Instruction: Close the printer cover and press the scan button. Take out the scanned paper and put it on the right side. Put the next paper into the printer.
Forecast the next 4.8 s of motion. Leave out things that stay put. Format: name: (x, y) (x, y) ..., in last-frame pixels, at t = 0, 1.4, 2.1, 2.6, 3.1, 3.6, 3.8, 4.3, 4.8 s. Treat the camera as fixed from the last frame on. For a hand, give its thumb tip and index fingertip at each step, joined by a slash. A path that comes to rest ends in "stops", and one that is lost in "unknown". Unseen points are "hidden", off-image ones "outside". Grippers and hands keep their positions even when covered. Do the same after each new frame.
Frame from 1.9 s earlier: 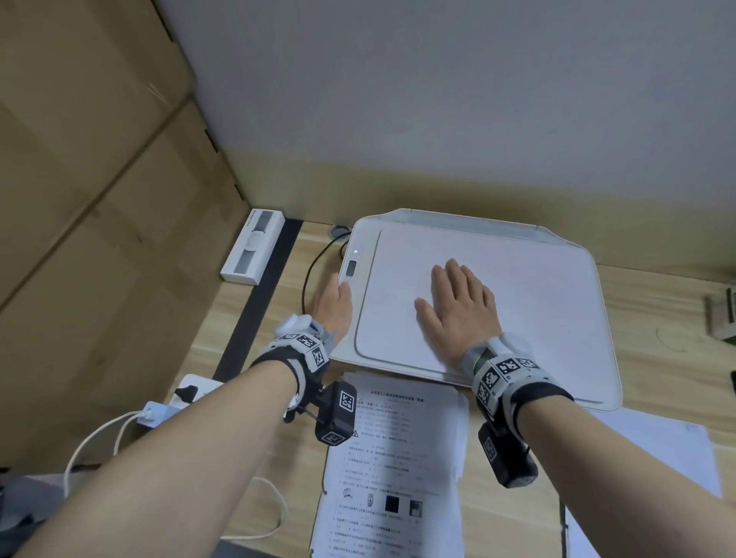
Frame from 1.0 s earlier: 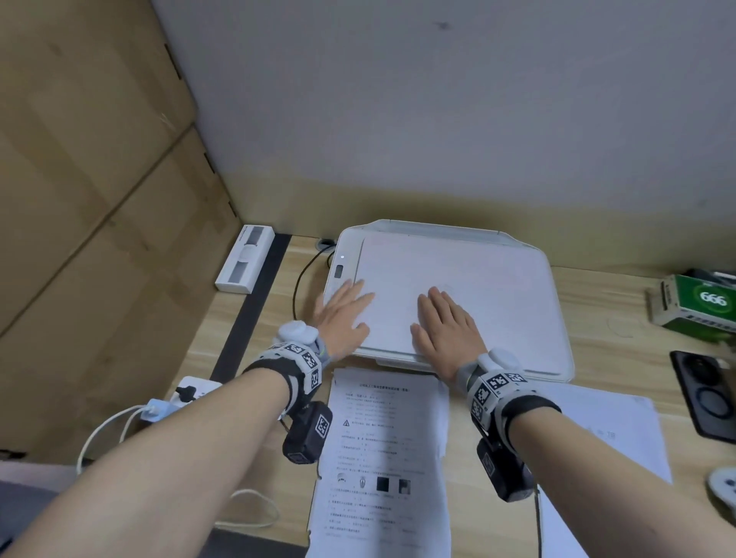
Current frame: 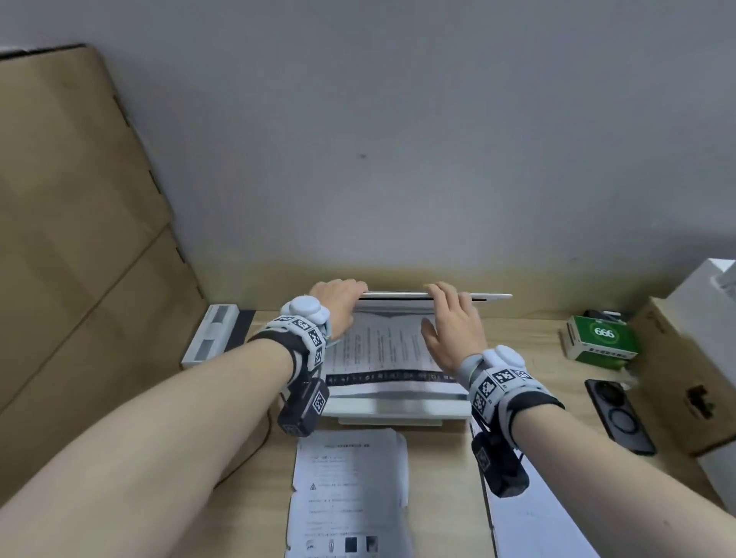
white printer cover: (412, 299) (399, 250) stops
printed sheet with black stripe: (391, 357) (392, 352) (454, 418) (533, 477) (527, 507) (543, 476) stops
printed sheet with warning triangle: (350, 512) (350, 512) (350, 512) (350, 512) (350, 512) (350, 512) (354, 517) (353, 527) (383, 470)
left hand: (338, 308)/(361, 297) (380, 359)/(373, 327) (402, 452)/(450, 429) (500, 506)/(545, 492) (494, 519)/(529, 499) (324, 527)/(342, 485) (309, 544)/(327, 501) (315, 512)/(340, 468) (342, 412)/(346, 417)
right hand: (427, 326)/(429, 292) (409, 353)/(412, 342) (512, 435)/(521, 450) (610, 514)/(621, 520) (604, 526)/(611, 509) (412, 511)/(426, 524) (397, 533)/(406, 538) (404, 530)/(407, 534) (419, 414)/(411, 390)

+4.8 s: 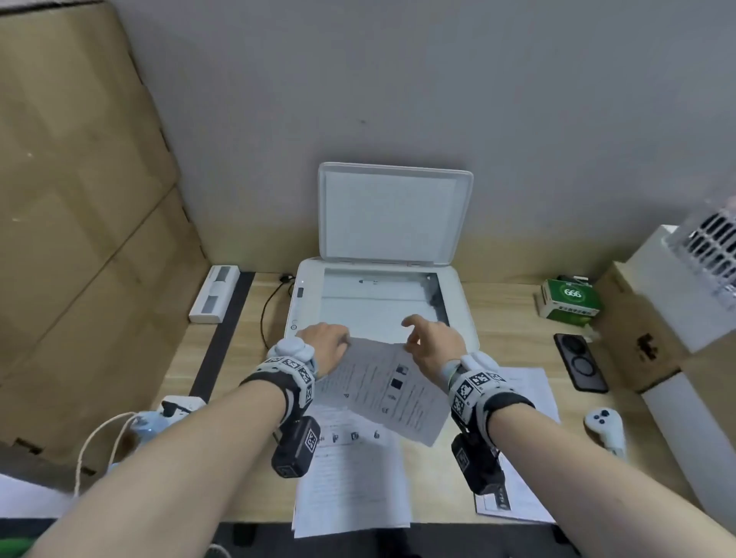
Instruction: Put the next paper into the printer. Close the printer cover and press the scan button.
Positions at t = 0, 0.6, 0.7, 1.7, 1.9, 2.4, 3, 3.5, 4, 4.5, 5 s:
white printer cover: (392, 214) (392, 214) (392, 214) (392, 214) (392, 214) (392, 214) (393, 209) (398, 237) (390, 299) stops
printed sheet with warning triangle: (379, 385) (384, 301) (384, 294) (385, 284) (387, 284) (391, 275) stops
left hand: (344, 340)/(347, 345) (350, 289)/(350, 263) (348, 287)/(351, 273) (350, 289)/(349, 277) (350, 285)/(351, 277) (353, 206)/(360, 165) (364, 183)/(359, 173) (376, 228)/(363, 236) (368, 332)/(366, 316) (334, 301)/(334, 289) (296, 296)/(296, 304)
right hand: (410, 341)/(403, 323) (403, 290)/(414, 264) (402, 285)/(409, 268) (401, 279)/(402, 271) (401, 280)/(402, 271) (413, 232)/(417, 206) (422, 196)/(427, 169) (424, 236)/(433, 243) (420, 335)/(415, 337) (391, 308)/(388, 302) (356, 292)/(355, 275)

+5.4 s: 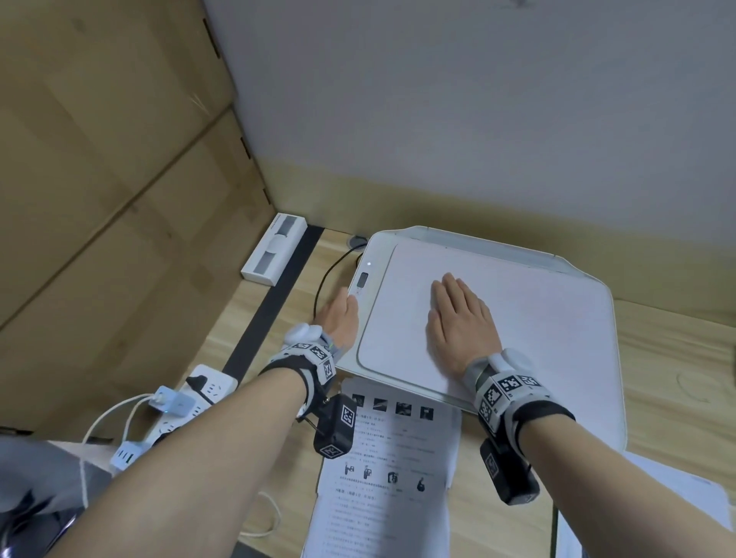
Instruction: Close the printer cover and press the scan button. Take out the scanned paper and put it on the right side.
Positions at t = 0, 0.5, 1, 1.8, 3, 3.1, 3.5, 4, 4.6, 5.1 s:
white printer cover: (492, 331) (492, 331) (492, 331) (531, 234) (530, 187) stops
printed sheet with warning triangle: (499, 323) (499, 323) (499, 323) (499, 323) (473, 346) (471, 370) (521, 469) outside outside (644, 552)
left hand: (348, 297)/(348, 310) (347, 297)/(349, 306) (398, 385)/(423, 352) (454, 209)/(474, 204) (446, 401)/(454, 345) (424, 431)/(455, 372) (454, 454)/(524, 456) (596, 542)/(658, 553) (579, 531)/(625, 533) (406, 464)/(438, 442)
right hand: (435, 311)/(440, 282) (435, 314)/(439, 284) (470, 410)/(474, 375) (606, 254)/(625, 204) (506, 379)/(514, 363) (505, 404)/(511, 396) (614, 500)/(618, 498) outside outside (488, 482)/(498, 502)

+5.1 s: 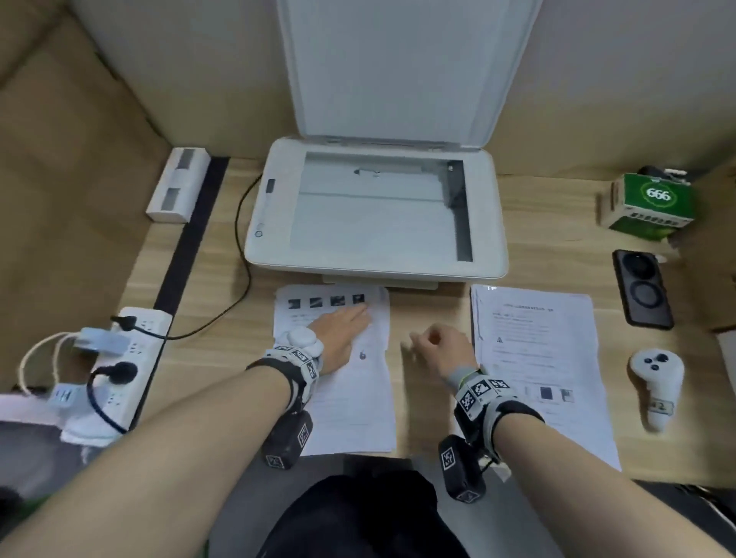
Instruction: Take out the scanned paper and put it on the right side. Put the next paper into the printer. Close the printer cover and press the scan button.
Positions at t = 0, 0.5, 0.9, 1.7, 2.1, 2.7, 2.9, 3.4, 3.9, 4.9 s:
white printer cover: (400, 63) (400, 63) (400, 63) (400, 63) (400, 63) (400, 63) (400, 63) (400, 63) (400, 63) (382, 148)
printed sheet with two rows of pictures: (339, 368) (331, 371) (335, 382) (377, 359) (385, 275) (383, 233) (382, 220) (382, 222) (379, 228) (385, 231)
left hand: (342, 338)/(367, 315) (290, 353)/(315, 325) (293, 362)/(319, 339) (336, 285)/(343, 287) (311, 216)/(315, 223) (338, 200)/(341, 177) (341, 186)/(343, 164) (341, 183)/(342, 161) (342, 174)/(343, 158) (338, 163)/(324, 168)
right hand: (411, 333)/(422, 346) (373, 354)/(382, 359) (386, 366)/(385, 375) (404, 306)/(400, 310) (430, 240)/(431, 206) (408, 205)/(420, 180) (408, 189)/(420, 165) (407, 187)/(419, 163) (405, 175)/(413, 171) (403, 175)/(440, 173)

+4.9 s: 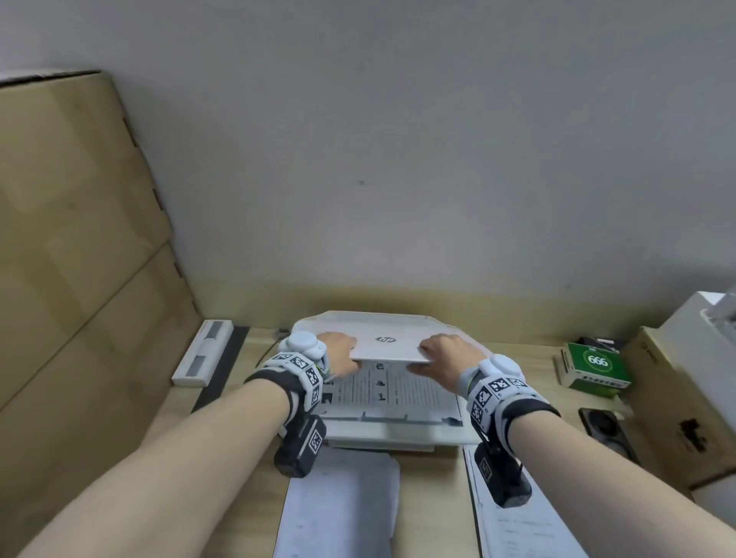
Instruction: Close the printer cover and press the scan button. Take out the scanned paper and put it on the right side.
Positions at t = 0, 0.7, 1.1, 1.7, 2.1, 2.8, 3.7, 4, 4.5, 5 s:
white printer cover: (389, 342) (388, 380) (388, 380) (388, 380) (388, 380) (393, 351) (396, 281) stops
left hand: (358, 355)/(347, 357) (305, 388)/(301, 361) (285, 376)/(291, 388) (283, 377)/(286, 385) (325, 433)/(349, 388) (338, 373)/(351, 363) (351, 268)/(363, 223) (352, 279)/(364, 235) (375, 387)/(375, 355) (368, 448)/(390, 415)
right hand: (407, 365)/(434, 364) (363, 395)/(372, 377) (358, 392)/(366, 366) (357, 392)/(364, 366) (385, 410)/(381, 390) (434, 370)/(442, 367) (429, 276)/(444, 233) (429, 286)/(442, 247) (407, 398)/(410, 379) (431, 426)/(434, 437)

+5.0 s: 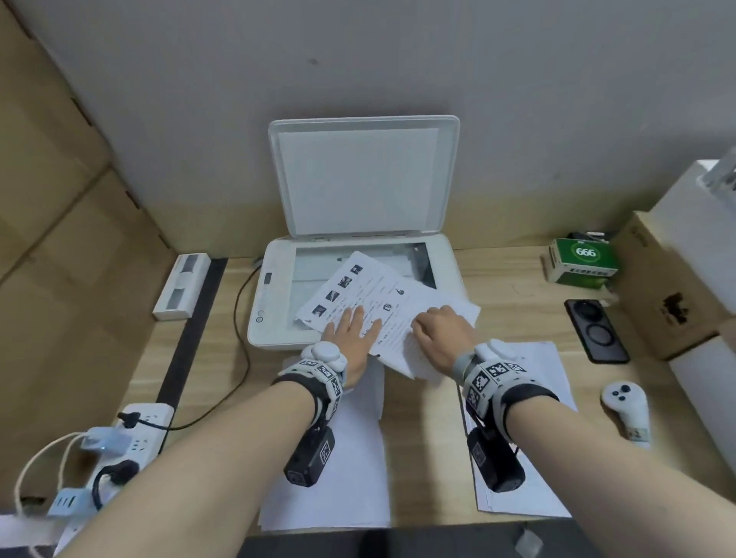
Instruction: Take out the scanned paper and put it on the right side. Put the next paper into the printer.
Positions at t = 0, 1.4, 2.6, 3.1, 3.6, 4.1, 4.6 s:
printed sheet with two rows of pictures: (389, 313) (515, 434) (543, 416) stops
faintly printed white sheet: (333, 449) (333, 449) (342, 454) (357, 410) (369, 326) (367, 283) (367, 285)
left hand: (358, 349)/(379, 317) (463, 416)/(505, 399) (293, 473)/(309, 443) (307, 408)/(342, 366) (343, 327)/(335, 299) (340, 282)/(335, 263) (340, 285)/(336, 264)
right hand: (419, 322)/(424, 333) (559, 435)/(578, 413) (382, 445)/(392, 457) (395, 373)/(400, 380) (387, 313)/(397, 291) (384, 273)/(392, 252) (384, 274)/(392, 253)

